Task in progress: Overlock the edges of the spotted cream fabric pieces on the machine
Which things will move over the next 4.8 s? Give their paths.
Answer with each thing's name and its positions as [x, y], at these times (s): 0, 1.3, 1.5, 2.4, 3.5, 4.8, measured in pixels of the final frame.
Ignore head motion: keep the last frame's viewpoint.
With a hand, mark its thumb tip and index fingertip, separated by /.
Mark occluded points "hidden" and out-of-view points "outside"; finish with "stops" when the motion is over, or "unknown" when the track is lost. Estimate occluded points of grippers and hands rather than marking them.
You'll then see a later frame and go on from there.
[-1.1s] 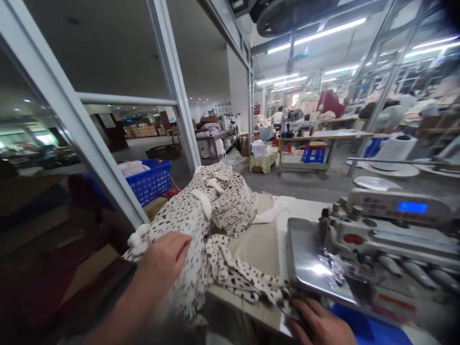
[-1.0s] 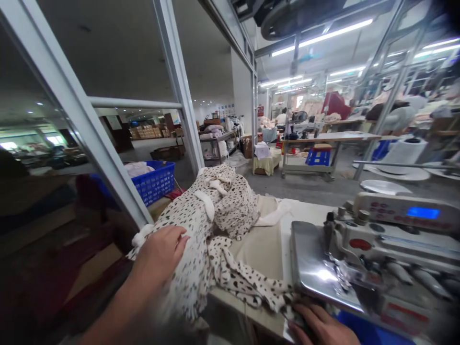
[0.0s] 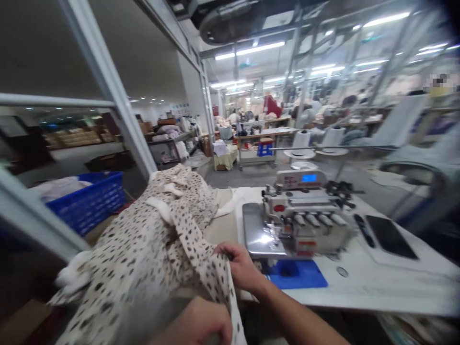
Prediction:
spotted cream fabric strip: hidden [208, 266] [206, 265] [197, 263] [222, 272] [224, 269]
spotted cream fabric strip: [205, 259] [334, 272] [332, 273] [307, 275] [306, 276] [305, 281]
black thread snips: hidden [306, 261] [294, 265] [259, 269] [281, 257] [274, 261]
left hand: outside [258, 304]/[263, 294] [254, 276]/[256, 280] [243, 261]/[243, 269] [261, 252]/[257, 245] [259, 251]/[257, 251]
right hand: [215, 261]/[215, 261] [295, 261]/[290, 256] [282, 266]/[277, 265] [253, 267]/[250, 262] [266, 252]/[268, 253] [260, 257]/[262, 264]

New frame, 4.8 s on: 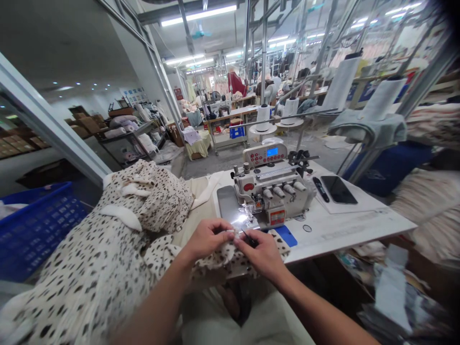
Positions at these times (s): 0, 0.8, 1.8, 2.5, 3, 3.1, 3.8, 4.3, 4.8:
spotted cream fabric strip: [201, 263] [180, 253] [193, 254] stops
spotted cream fabric strip: [277, 249] [279, 241] [264, 255] [263, 255] [263, 257] [263, 257] [265, 258] [266, 256] [273, 248]
left hand: [234, 234]/[233, 234] [241, 231]/[236, 225] [252, 235]/[257, 227] [253, 236]/[257, 227] [251, 238]/[256, 227] [250, 238]/[256, 227] [256, 238]/[256, 221] [256, 239]/[255, 220] [257, 242]/[254, 229]
right hand: [236, 240]/[239, 245] [244, 237]/[247, 247] [266, 221]/[269, 233] [266, 220]/[271, 229] [263, 221]/[268, 230] [264, 221]/[268, 231] [263, 220]/[266, 228] [270, 224]/[273, 234] [292, 222]/[285, 228]

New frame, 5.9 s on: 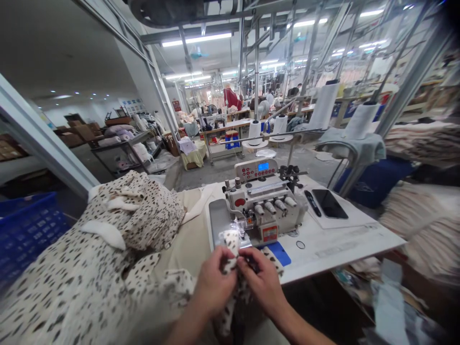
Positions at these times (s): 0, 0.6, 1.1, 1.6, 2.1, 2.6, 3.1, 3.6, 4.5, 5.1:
spotted cream fabric strip: [176, 285] [180, 292] [188, 300] [145, 300] [143, 288] [141, 280] [142, 273] [143, 279] [146, 274] [146, 272]
spotted cream fabric strip: [241, 287] [261, 276] [232, 263] [225, 262] [219, 251] [231, 263] [233, 249] [228, 263] [245, 274] [238, 238]
black thread snips: [252, 263] [276, 250] [289, 281] [265, 269] [243, 258] [256, 274] [256, 264] [248, 263] [259, 258] [259, 258]
left hand: [237, 268]/[234, 263] [268, 289]/[264, 269] [215, 236]/[215, 223] [211, 234]/[217, 219] [203, 226]/[217, 223] [220, 215]/[224, 213] [212, 209]/[215, 210] [212, 230]/[221, 231] [241, 256]/[246, 241] [245, 262]/[250, 255]
right hand: [240, 259]/[238, 255] [263, 246]/[262, 255] [279, 280]/[277, 288] [293, 314]/[297, 318] [226, 270]/[228, 263] [243, 288]/[241, 273] [241, 266]/[244, 268] [235, 270]/[235, 269] [248, 257]/[245, 261] [248, 255]/[242, 262]

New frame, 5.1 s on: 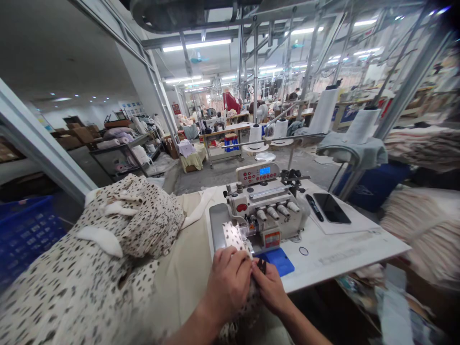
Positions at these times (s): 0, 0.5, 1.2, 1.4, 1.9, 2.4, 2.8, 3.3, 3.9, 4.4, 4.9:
spotted cream fabric strip: [240, 244] [235, 239] [233, 235] [232, 233] [230, 230] [227, 231] [226, 225] [225, 223] [220, 212] [219, 210] [222, 215]
left hand: [248, 270]/[253, 263] [249, 270]/[254, 259] [251, 270]/[256, 260] [251, 270]/[256, 260] [251, 272]/[256, 262] [249, 272]/[255, 260] [246, 269]/[253, 259] [245, 268]/[253, 258] [243, 258]/[248, 249] [242, 256]/[243, 241] [240, 284]/[240, 269]
right hand: [250, 262]/[245, 270] [252, 262]/[247, 270] [253, 261]/[247, 268] [253, 261]/[248, 269] [253, 262]/[247, 268] [251, 263]/[246, 266] [247, 268]/[244, 271] [243, 273]/[244, 276] [245, 267]/[242, 269] [247, 264]/[245, 269] [248, 264]/[249, 271]

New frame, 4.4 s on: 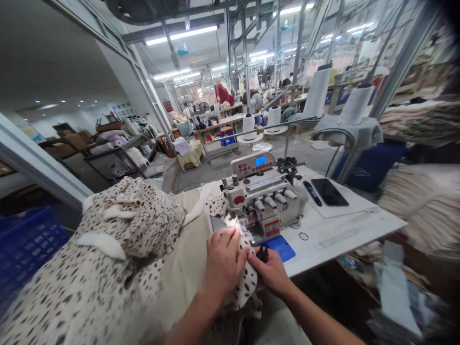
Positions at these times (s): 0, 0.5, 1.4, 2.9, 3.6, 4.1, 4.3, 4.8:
spotted cream fabric strip: [147, 283] [150, 281] [152, 285] [244, 291] [246, 299] [240, 305] stops
spotted cream fabric strip: [217, 205] [221, 209] [219, 208] [222, 225] [220, 224] [218, 221] stops
left hand: [243, 247]/[243, 233] [242, 274]/[243, 260] [240, 259]/[252, 254] [244, 250]/[248, 246] [245, 250]/[247, 247] [240, 247]/[244, 247] [244, 249]/[248, 247] [243, 243]/[245, 239]
right hand: [248, 254]/[247, 259] [249, 255]/[251, 261] [250, 254]/[255, 262] [247, 258]/[246, 261] [246, 259]/[245, 260] [241, 265]/[244, 268] [246, 261]/[246, 263] [251, 256]/[249, 256]

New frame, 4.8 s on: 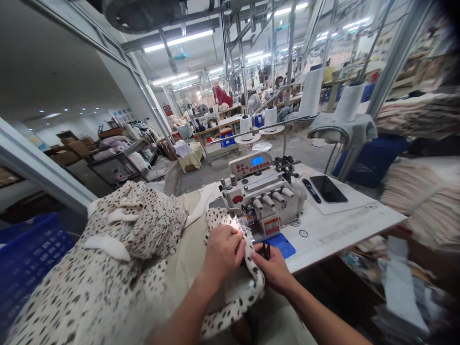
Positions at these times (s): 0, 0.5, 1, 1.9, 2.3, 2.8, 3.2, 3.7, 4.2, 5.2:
spotted cream fabric strip: [243, 302] [245, 287] [268, 291] [246, 271] [246, 266] [256, 276] [254, 269] [239, 235] [236, 231] [219, 207]
spotted cream fabric strip: [217, 219] [214, 221] [214, 221] [214, 221] [214, 221] [209, 220] [211, 216] [209, 217] stops
left hand: [243, 242]/[244, 237] [220, 311]/[214, 298] outside [233, 261]/[226, 264] [225, 249]/[221, 248] [251, 258]/[256, 248] [252, 258]/[257, 248] [253, 258]/[257, 249] [252, 258]/[257, 249] [238, 235]/[239, 232]
right hand: [251, 254]/[250, 255] [260, 259]/[255, 253] [260, 258]/[259, 254] [252, 258]/[250, 259] [253, 253]/[250, 256] [253, 251]/[246, 253] [253, 249]/[247, 253] stops

